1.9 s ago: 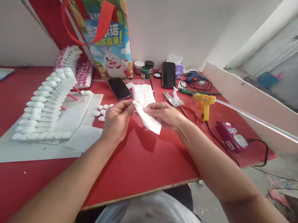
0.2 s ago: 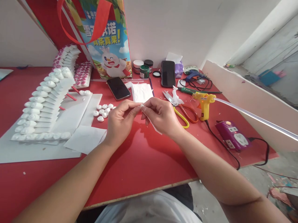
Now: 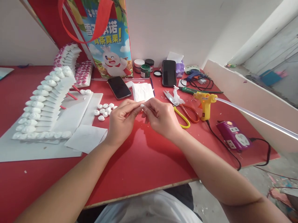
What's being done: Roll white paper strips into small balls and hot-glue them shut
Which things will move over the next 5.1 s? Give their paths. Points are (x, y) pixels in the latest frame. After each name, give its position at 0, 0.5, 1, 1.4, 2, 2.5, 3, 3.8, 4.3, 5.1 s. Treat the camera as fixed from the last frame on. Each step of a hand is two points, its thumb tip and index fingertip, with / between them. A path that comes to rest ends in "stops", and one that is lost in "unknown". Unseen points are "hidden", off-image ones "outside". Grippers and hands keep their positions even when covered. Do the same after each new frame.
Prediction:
white tissue paper strip: (142, 107) (150, 118) (141, 106) (140, 103) (141, 104) (141, 104) (144, 109) (143, 106) (149, 110) (140, 105)
left hand: (143, 107)/(147, 107) (139, 103)/(144, 105) (140, 104)/(142, 102) (141, 103)/(144, 102) (142, 106)/(146, 103) (141, 106)/(147, 103) (139, 104)/(141, 104) (143, 107)/(147, 102) (140, 104)/(144, 103) (141, 104)/(143, 103)
right hand: (143, 108)/(144, 113) (143, 97)/(139, 108) (139, 105)/(140, 112) (141, 105)/(140, 113) (143, 105)/(140, 112) (141, 105)/(141, 112) (136, 104)/(142, 107) (141, 104)/(146, 111) (146, 91)/(144, 106) (139, 105)/(139, 108)

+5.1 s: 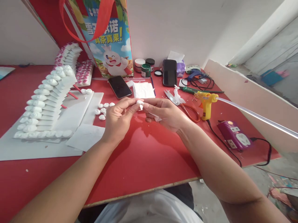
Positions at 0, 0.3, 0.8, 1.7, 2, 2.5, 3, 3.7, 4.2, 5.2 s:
white tissue paper strip: (141, 105) (140, 104) (142, 104) (147, 109) (146, 107) (141, 104) (143, 106) (143, 106) (149, 107) (141, 104)
right hand: (141, 104)/(140, 107) (139, 104)/(146, 109) (142, 103)/(146, 109) (149, 96)/(140, 106) (144, 101)/(140, 104) (142, 104)/(146, 114) (143, 103)/(144, 112) (143, 101)/(145, 112) (148, 102)/(142, 105) (141, 105)/(146, 115)

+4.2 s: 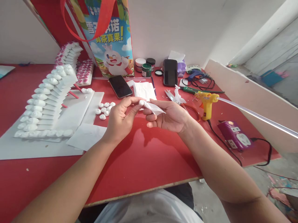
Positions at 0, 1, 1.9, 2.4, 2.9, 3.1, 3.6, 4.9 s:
white tissue paper strip: (150, 107) (142, 104) (144, 105) (148, 109) (147, 110) (147, 110) (144, 106) (146, 105)
right hand: (149, 101)/(143, 104) (142, 104)/(147, 114) (147, 106)/(151, 115) (153, 90)/(147, 110) (146, 100)/(143, 109) (144, 102)/(144, 109) (144, 107)/(147, 110) (141, 107)/(146, 97)

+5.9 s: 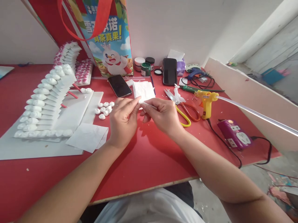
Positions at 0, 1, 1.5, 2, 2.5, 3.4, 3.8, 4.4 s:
left hand: (140, 104)/(145, 99) (143, 102)/(141, 101) (142, 102)/(141, 101) (142, 104)/(143, 103) (146, 107)/(147, 104) (143, 103)/(142, 99) (145, 104)/(144, 100) (148, 108)/(143, 106)
right hand: (140, 102)/(142, 112) (143, 98)/(143, 107) (141, 104)/(145, 114) (144, 104)/(145, 115) (142, 106)/(145, 115) (141, 104)/(143, 111) (144, 105)/(147, 112) (146, 107)/(145, 114)

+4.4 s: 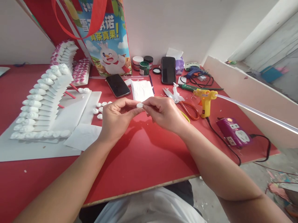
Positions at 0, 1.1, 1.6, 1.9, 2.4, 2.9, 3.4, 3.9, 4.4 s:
white tissue paper strip: (140, 105) (142, 106) (140, 105) (140, 106) (141, 107) (138, 107) (133, 110) (142, 110) (141, 106)
left hand: (146, 107)/(141, 105) (144, 104)/(144, 103) (145, 106)/(142, 104) (145, 107)/(144, 102) (145, 107)/(143, 107) (144, 107)/(141, 104) (135, 110)/(139, 114) (145, 113)/(143, 111) (145, 110)/(145, 104)
right hand: (144, 106)/(144, 113) (145, 105)/(147, 111) (146, 107)/(145, 113) (148, 109)/(145, 112) (148, 108)/(146, 113) (147, 113)/(141, 113) (153, 99)/(148, 100) (144, 112)/(145, 111) (140, 107)/(146, 105)

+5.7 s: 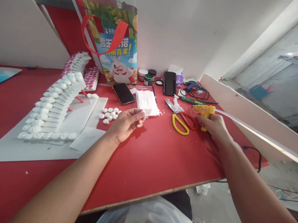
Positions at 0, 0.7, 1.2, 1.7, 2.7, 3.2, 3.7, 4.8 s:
white tissue paper strip: (144, 115) (138, 107) (139, 108) (138, 107) (144, 112) (147, 113) (148, 115) (148, 116)
yellow hot glue gun: hidden (168, 113) (163, 115) (163, 115) (203, 113) stops
left hand: (147, 113)/(145, 114) (141, 108)/(136, 106) (144, 110)/(138, 107) (140, 109)/(136, 106) (148, 112)/(143, 112) (149, 113)/(145, 113) (151, 116)/(147, 115) (152, 117)/(147, 116)

